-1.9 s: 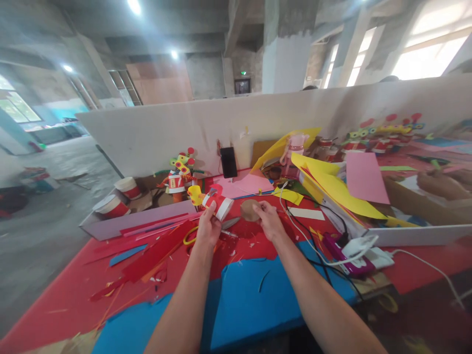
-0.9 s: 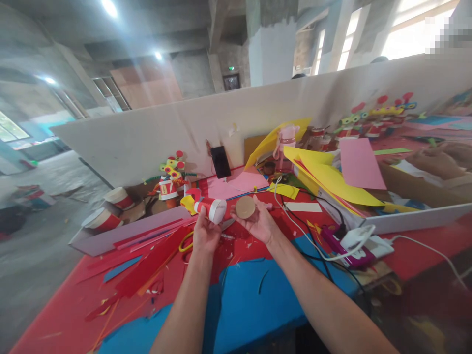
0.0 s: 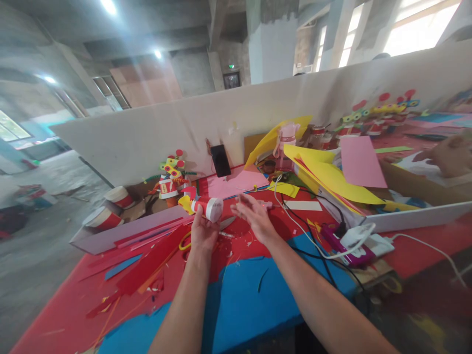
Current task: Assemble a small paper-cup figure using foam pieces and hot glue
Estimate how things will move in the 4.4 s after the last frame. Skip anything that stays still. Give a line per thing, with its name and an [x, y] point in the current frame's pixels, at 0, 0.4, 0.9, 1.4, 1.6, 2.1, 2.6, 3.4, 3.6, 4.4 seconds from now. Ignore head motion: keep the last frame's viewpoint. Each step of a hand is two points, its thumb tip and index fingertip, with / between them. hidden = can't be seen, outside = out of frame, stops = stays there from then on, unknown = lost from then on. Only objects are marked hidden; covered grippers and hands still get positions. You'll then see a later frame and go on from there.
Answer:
brown cardboard disc: [242, 203] [242, 206] [239, 207] [247, 203] [242, 206] [232, 207] [239, 207] [226, 218] [226, 218] hidden
left hand: [201, 206]/[207, 203] [201, 205]/[207, 204] [202, 206]/[208, 203] [202, 205]/[207, 202] [203, 205]/[209, 202] [210, 204]/[218, 200] [202, 204]/[211, 200] [199, 204]/[202, 200] [203, 204]/[204, 202] [214, 209]/[213, 203]
right hand: [240, 205]/[239, 196] [241, 205]/[243, 198] [241, 204]/[238, 200] [255, 194]/[243, 196] [248, 199]/[240, 201] [224, 216]/[230, 200] [231, 214]/[236, 202] [241, 199]/[241, 197] [266, 196]/[266, 198] [230, 224]/[229, 211]

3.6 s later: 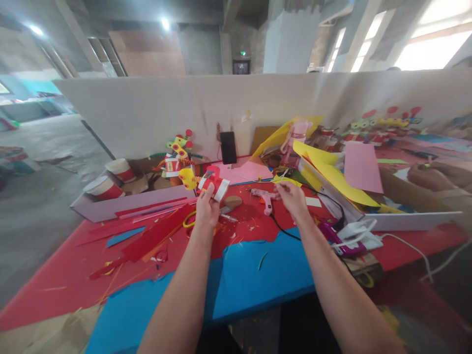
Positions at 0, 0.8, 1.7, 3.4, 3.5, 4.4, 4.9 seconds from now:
red-and-white paper-cup figure with yellow foam head: [214, 186] [225, 193] [240, 197] [246, 194] [246, 194] [255, 185] [242, 191]
left hand: [214, 184]/[214, 182] [226, 189]/[223, 185] [241, 199]/[236, 196] [180, 176]/[177, 176] unknown
right hand: [274, 185]/[274, 187] [238, 206]/[238, 194] [247, 203]/[241, 195] [247, 193]/[243, 189] [248, 193]/[243, 188] [261, 184]/[256, 181] [249, 187]/[246, 187]

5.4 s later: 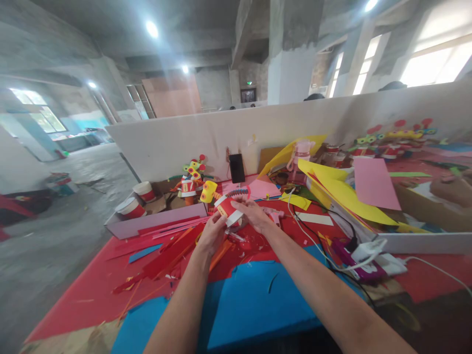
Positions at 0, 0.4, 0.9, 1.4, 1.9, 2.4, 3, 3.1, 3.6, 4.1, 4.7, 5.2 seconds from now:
red-and-white paper-cup figure with yellow foam head: [229, 208] [211, 208] [214, 208] [218, 210] [218, 209] [220, 209] [223, 209] [225, 208] [242, 203] [244, 200] [245, 195] [241, 188]
small red cylindrical base: [234, 221] [233, 221] [242, 213] [239, 212] [237, 213] [238, 213] [240, 213] [241, 215] [254, 215] [255, 215] [253, 211] hidden
left hand: [227, 216]/[232, 209] [211, 208]/[213, 205] [210, 207]/[214, 204] [215, 209]/[220, 205] [218, 208]/[222, 205] [220, 209]/[224, 207] [224, 207]/[224, 207] [229, 209]/[226, 206] [251, 204]/[242, 196] unknown
right hand: [232, 204]/[232, 202] [233, 214]/[232, 208] [238, 214]/[237, 209] [238, 218]/[237, 205] [235, 220]/[236, 207] [237, 220]/[237, 206] [239, 219]/[240, 207] [240, 222]/[239, 211] [249, 216]/[247, 213] [246, 217]/[250, 212] [247, 217]/[250, 203] [274, 204]/[273, 196]

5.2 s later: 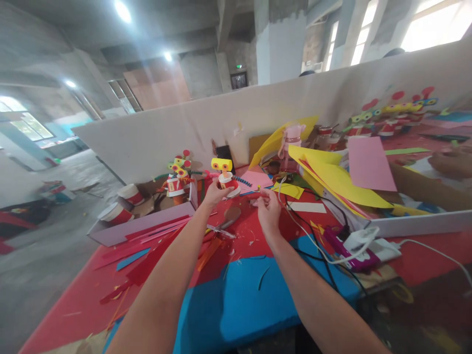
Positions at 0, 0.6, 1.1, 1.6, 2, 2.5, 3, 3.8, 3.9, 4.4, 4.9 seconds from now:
left hand: [235, 188]/[229, 179] [233, 194]/[228, 184] [236, 194]/[228, 186] [222, 199]/[218, 190] [213, 166]/[222, 158] [226, 161]/[237, 162] [225, 163]/[237, 162] [215, 170]/[227, 166] [212, 164]/[223, 158] [200, 165]/[212, 155] [215, 173]/[225, 168]

